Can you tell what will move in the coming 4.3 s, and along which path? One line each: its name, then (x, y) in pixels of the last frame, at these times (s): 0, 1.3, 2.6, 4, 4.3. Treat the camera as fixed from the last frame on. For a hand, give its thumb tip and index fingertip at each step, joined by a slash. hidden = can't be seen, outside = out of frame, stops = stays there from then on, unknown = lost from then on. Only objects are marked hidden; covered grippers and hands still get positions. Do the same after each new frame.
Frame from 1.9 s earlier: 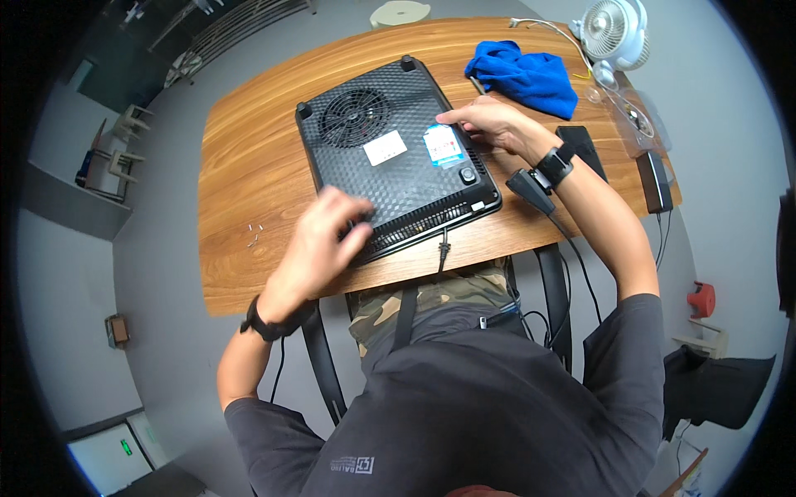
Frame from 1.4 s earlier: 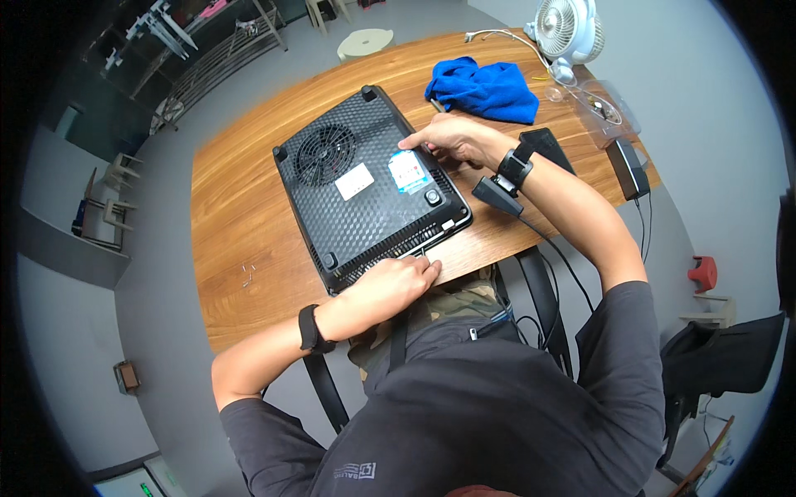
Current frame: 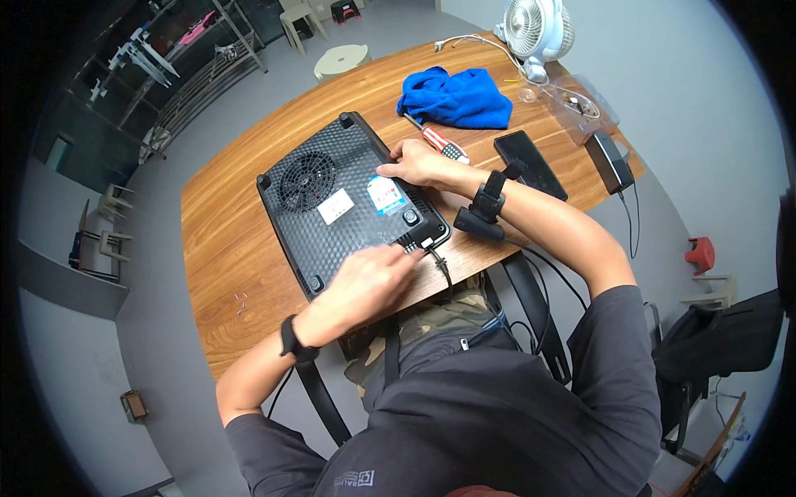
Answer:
left hand: (405, 277)/(416, 253) (319, 226)/(286, 195) (306, 205)/(277, 181) (323, 240)/(285, 200) (324, 243)/(286, 202)
right hand: (378, 173)/(396, 164) (349, 150)/(367, 114) (358, 161)/(373, 120) (405, 238)/(394, 174) (408, 239)/(391, 175)

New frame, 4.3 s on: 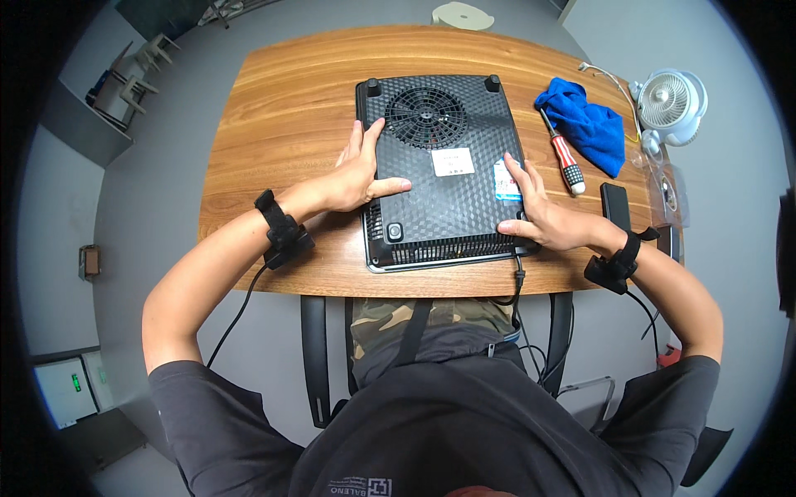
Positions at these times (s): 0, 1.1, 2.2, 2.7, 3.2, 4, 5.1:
black induction cooker with vented bottom cover: (443, 166) (446, 165) (446, 165) (446, 165) (446, 165) (448, 165) (458, 159)
screwdriver with stars-and-stripes handle: (563, 154) (563, 154) (563, 139) (479, 151) (475, 168) (489, 164) (407, 217)
small silver screw: hidden hidden hidden (381, 160) (394, 155) (396, 152) (372, 242)
left hand: (406, 187)/(376, 122) (293, 180)/(293, 172) (293, 184)/(290, 184) (379, 164)/(374, 154) (388, 158)/(389, 148) (398, 196)/(400, 128) (373, 250)/(392, 208)
right hand: (501, 230)/(508, 158) (524, 182)/(528, 144) (565, 157)/(573, 152) (498, 169)/(501, 149) (495, 182)/(496, 161) (506, 180)/(507, 155) (434, 212)/(415, 175)

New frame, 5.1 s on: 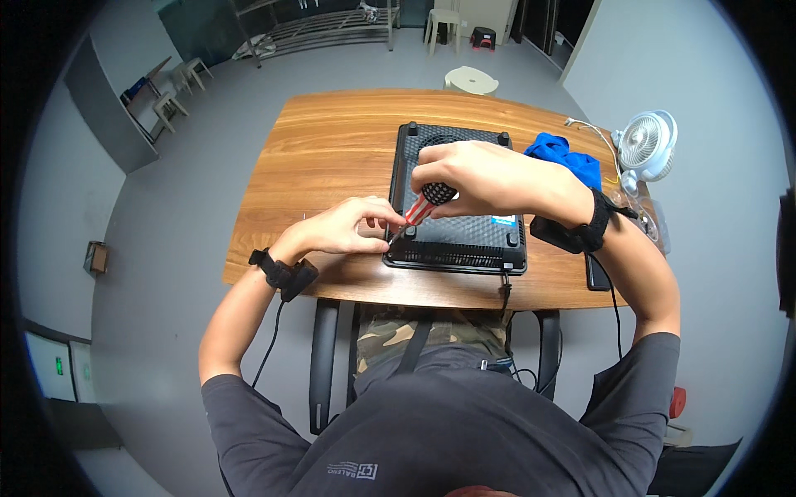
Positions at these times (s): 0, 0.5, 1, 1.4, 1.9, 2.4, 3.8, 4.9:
screwdriver with stars-and-stripes handle: (420, 210) (400, 222) (393, 221) (389, 225) (378, 222) (386, 216) (392, 230) hidden
left hand: (388, 258)/(405, 228) (395, 247)/(399, 237) (390, 248)/(394, 237) (389, 249)/(391, 239) (391, 243)/(389, 225) (385, 241)/(384, 228) (388, 239)/(389, 221) (394, 243)/(397, 220)
right hand: (438, 218)/(426, 192) (412, 229)/(401, 201) (405, 229)/(392, 201) (401, 232)/(387, 206) (393, 234)/(389, 213) (386, 213)/(392, 197) (372, 213)/(390, 203) (386, 221)/(397, 212)

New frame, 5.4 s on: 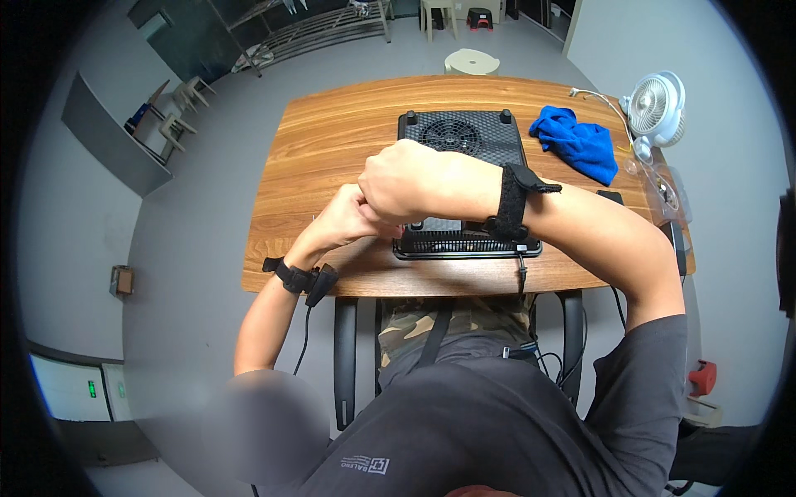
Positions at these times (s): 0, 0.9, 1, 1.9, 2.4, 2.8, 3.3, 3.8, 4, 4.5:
left hand: (395, 236)/(398, 216) (395, 237)/(401, 215) (395, 236)/(401, 214) (393, 240)/(400, 222) (397, 242)/(401, 219) (393, 236)/(394, 216) (397, 235)/(404, 210) (401, 239)/(406, 216) (402, 242)/(406, 232) (400, 239)/(402, 222)
right hand: (378, 212)/(398, 202) (384, 219)/(406, 209) (383, 218)/(405, 208) (376, 220)/(400, 197) (384, 216)/(402, 207) (389, 218)/(393, 195) (391, 222)/(387, 196) (391, 222)/(389, 189) (385, 221)/(404, 199) (395, 221)/(400, 191)

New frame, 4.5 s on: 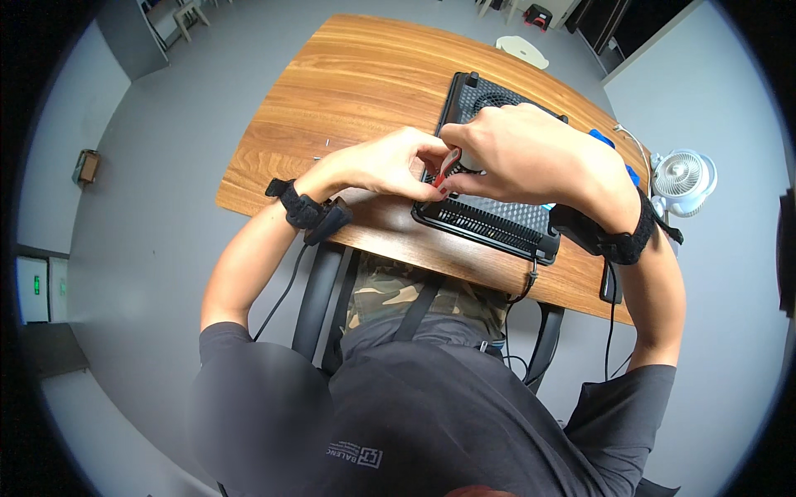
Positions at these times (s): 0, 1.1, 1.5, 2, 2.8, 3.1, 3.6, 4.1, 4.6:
screwdriver with stars-and-stripes handle: (446, 166) (441, 165) (437, 177) (446, 162) (446, 172) (456, 154) (498, 137) (512, 136) (511, 139)
left hand: (441, 201)/(444, 183) (438, 196)/(438, 181) (441, 198)/(443, 173) (436, 195)/(437, 178) (439, 196)/(430, 177) (446, 187)/(449, 164) (447, 203)/(453, 178) (449, 192)/(452, 176) (362, 131)/(361, 124)
right hand: (455, 183)/(467, 152) (441, 177)/(455, 146) (426, 160)/(467, 147) (439, 171)/(471, 157) (435, 166)/(468, 146) (439, 136)/(476, 117) (497, 103)/(524, 101) (519, 100)/(541, 102) (517, 104)/(540, 106)

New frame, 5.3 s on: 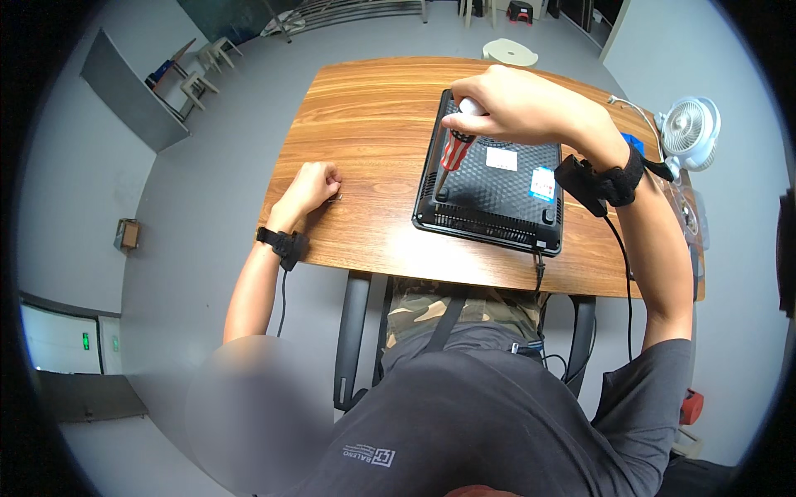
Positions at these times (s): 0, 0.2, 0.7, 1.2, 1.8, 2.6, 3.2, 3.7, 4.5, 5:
screwdriver with stars-and-stripes handle: (455, 150) (457, 146) (479, 118) (568, 128) (634, 187) (605, 225) (596, 228) (594, 229) (587, 223) (583, 227)
small silver screw: hidden hidden (425, 157) (495, 156) (574, 208) (569, 245) hidden hidden hidden hidden
left hand: (336, 183)/(335, 180) (337, 180)/(337, 176) (421, 156)/(423, 153) (493, 157)/(496, 157) (561, 212)/(572, 189) (534, 244)/(559, 211) (535, 250)/(560, 201) (528, 267)/(551, 194) stops
right hand: (444, 124)/(475, 114) (449, 115)/(476, 108) (497, 90)/(509, 88) (598, 107)/(596, 111) (662, 166)/(661, 172) (619, 219)/(630, 201) (603, 224)/(621, 208) (599, 227)/(617, 207) (584, 208)/(594, 187) (584, 213)/(594, 191)

